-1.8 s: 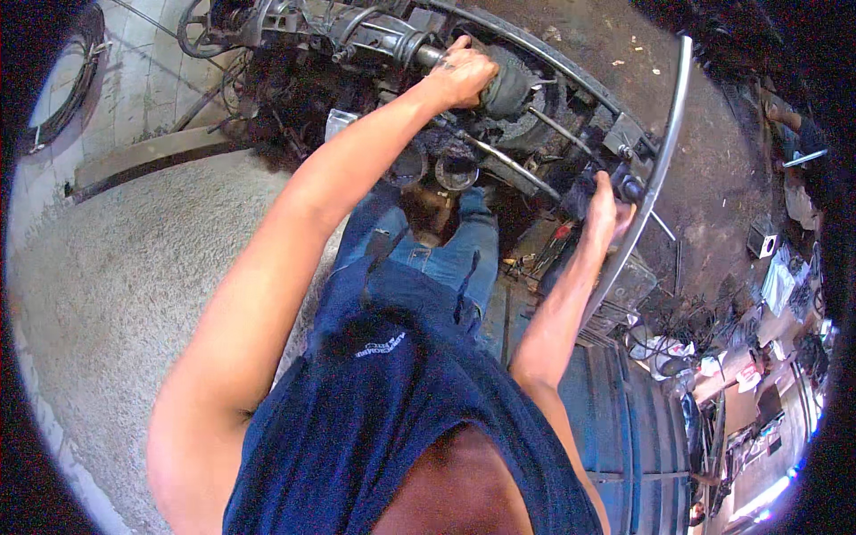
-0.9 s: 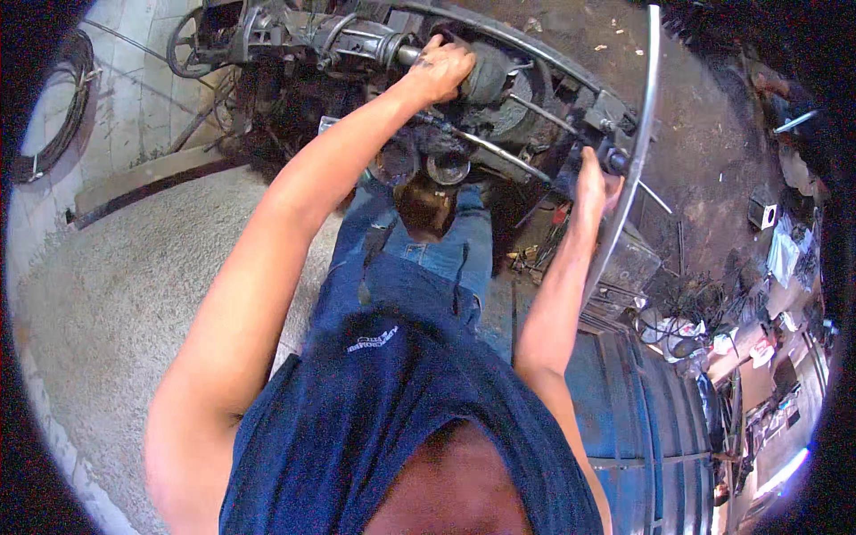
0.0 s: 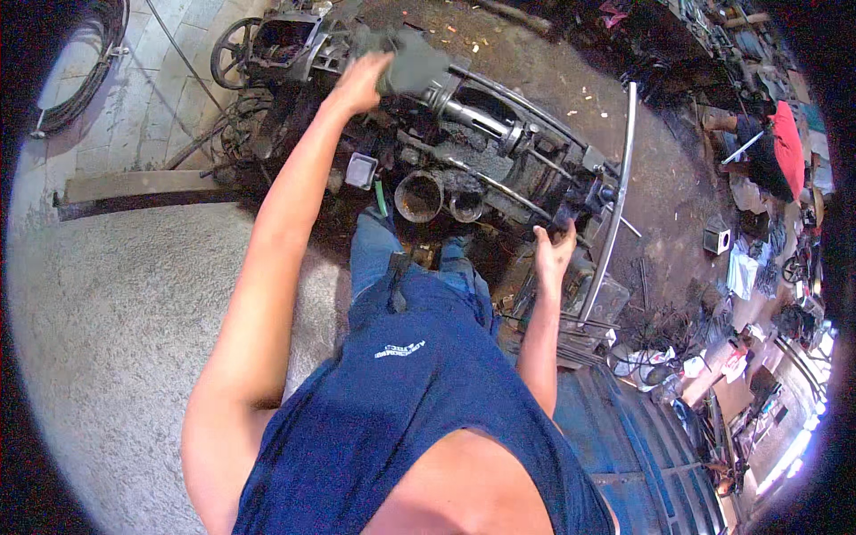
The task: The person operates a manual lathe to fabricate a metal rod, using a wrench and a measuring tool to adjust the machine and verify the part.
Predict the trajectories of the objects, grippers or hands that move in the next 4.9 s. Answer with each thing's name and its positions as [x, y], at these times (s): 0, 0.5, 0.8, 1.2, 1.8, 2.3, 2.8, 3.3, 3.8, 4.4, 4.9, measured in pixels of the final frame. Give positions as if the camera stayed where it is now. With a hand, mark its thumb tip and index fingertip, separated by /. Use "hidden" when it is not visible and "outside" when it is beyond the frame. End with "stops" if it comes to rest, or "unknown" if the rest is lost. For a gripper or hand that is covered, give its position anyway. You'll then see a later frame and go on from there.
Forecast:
dark green cloth: [408, 63] [396, 83] stops
wooden-handled brush: hidden hidden hidden hidden hidden hidden hidden hidden hidden [539, 252] [553, 226]
long silver vise handle bar: [622, 194] [622, 194] [623, 192] [620, 200] [619, 199] [616, 194] [611, 197] [611, 195] [611, 212] [611, 200] [611, 200]
left hand: [370, 87]/[392, 52] [410, 116]/[393, 69] [372, 125]/[364, 119] [366, 199]/[370, 198] [374, 175]/[378, 186] [372, 180]/[382, 186] [374, 190]/[374, 179] [378, 186]/[378, 177] [385, 193]/[385, 181] [381, 193]/[382, 182] [376, 194]/[375, 184]
right hand: [538, 224]/[570, 217] [602, 176]/[635, 167] [610, 179]/[633, 169] [612, 177]/[627, 169] [609, 175]/[626, 166] [607, 172]/[625, 164] [603, 175]/[624, 165] [607, 182]/[618, 177] [585, 241]/[620, 225] [528, 259]/[533, 257] [544, 226]/[541, 235]

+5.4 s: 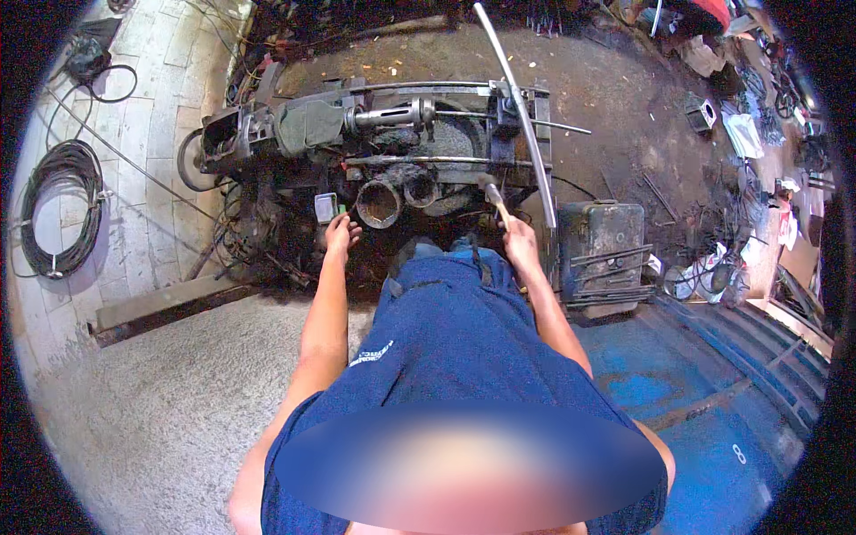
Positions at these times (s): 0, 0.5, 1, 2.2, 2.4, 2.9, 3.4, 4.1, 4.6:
wooden-handled brush: [498, 202] [449, 122] [458, 172] [464, 144] [455, 119] [449, 183] [445, 195] [438, 195] [431, 187]
right hand: [510, 219]/[502, 228] [451, 144]/[457, 142] [461, 191]/[469, 194] [459, 150]/[464, 151] [450, 132]/[461, 122] [454, 191]/[455, 182] [451, 204]/[456, 198] [441, 200]/[438, 197] [444, 190]/[440, 192]

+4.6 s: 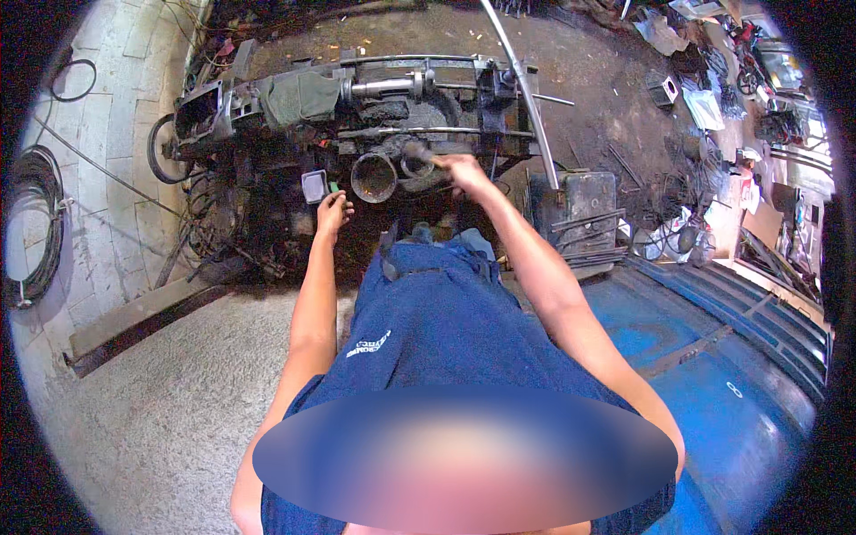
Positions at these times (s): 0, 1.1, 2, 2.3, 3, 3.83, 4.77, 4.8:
wooden-handled brush: [429, 158] [443, 93] [473, 83] [471, 81] stops
right hand: [444, 160]/[438, 163] [437, 117]/[449, 101] [497, 96]/[489, 82] stops

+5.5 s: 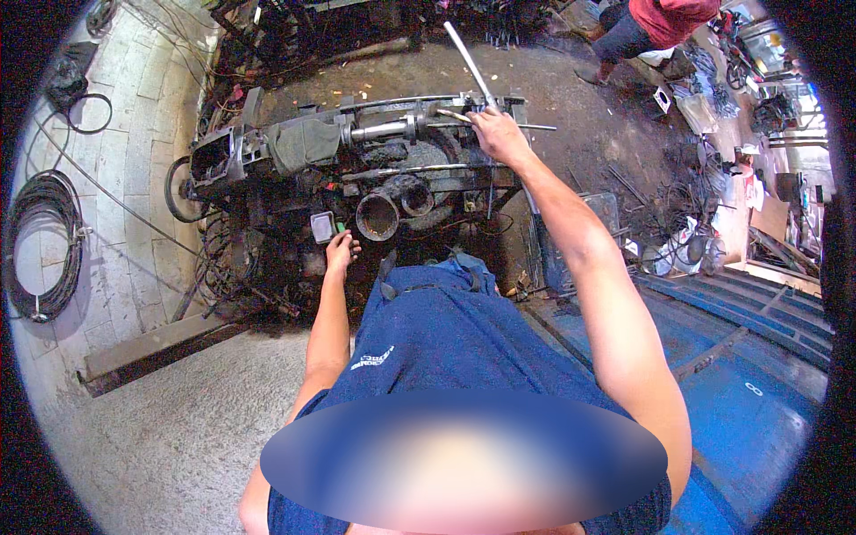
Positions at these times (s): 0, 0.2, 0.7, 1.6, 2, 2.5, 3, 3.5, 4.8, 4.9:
wooden-handled brush: [455, 115] [455, 115] [454, 115] [454, 115] [453, 115] [453, 115] [451, 115] [449, 114] [434, 132] [433, 159]
right hand: [477, 128]/[472, 115] [477, 127]/[472, 115] [478, 128]/[471, 116] [476, 127]/[471, 116] [474, 127]/[469, 115] [475, 127]/[470, 115] [473, 126]/[470, 117] [472, 127]/[468, 117] [430, 159]/[440, 141] [433, 180]/[438, 169]

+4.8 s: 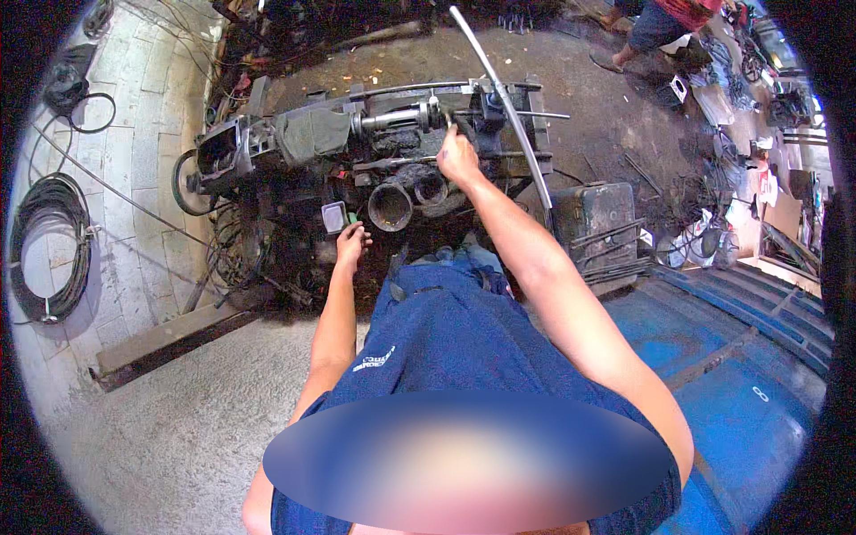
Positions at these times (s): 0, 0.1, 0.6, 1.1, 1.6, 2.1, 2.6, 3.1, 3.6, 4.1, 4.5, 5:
wooden-handled brush: [448, 120] [447, 148] [447, 121] [457, 128] [471, 179] [518, 186] [479, 179] [452, 141] [516, 198] [517, 188] hidden hidden
right hand: [444, 148]/[455, 130] [447, 169]/[452, 158] [445, 147]/[456, 132] [454, 154]/[465, 136] [478, 192]/[481, 184] [520, 183]/[514, 187] [480, 195]/[486, 188] [453, 158]/[458, 148] [521, 210]/[515, 206] [529, 173]/[520, 170] [543, 185]/[546, 192] [481, 81]/[495, 74]

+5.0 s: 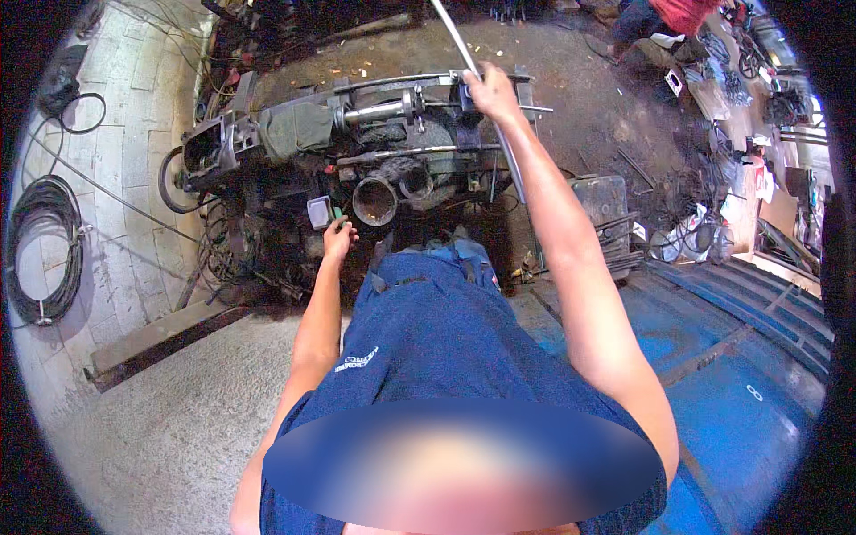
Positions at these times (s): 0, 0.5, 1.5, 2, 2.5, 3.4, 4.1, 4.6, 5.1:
right hand: [466, 72]/[481, 65] [464, 78]/[476, 54] [464, 85]/[467, 51] [460, 82]/[466, 51] [459, 80]/[471, 56] stops

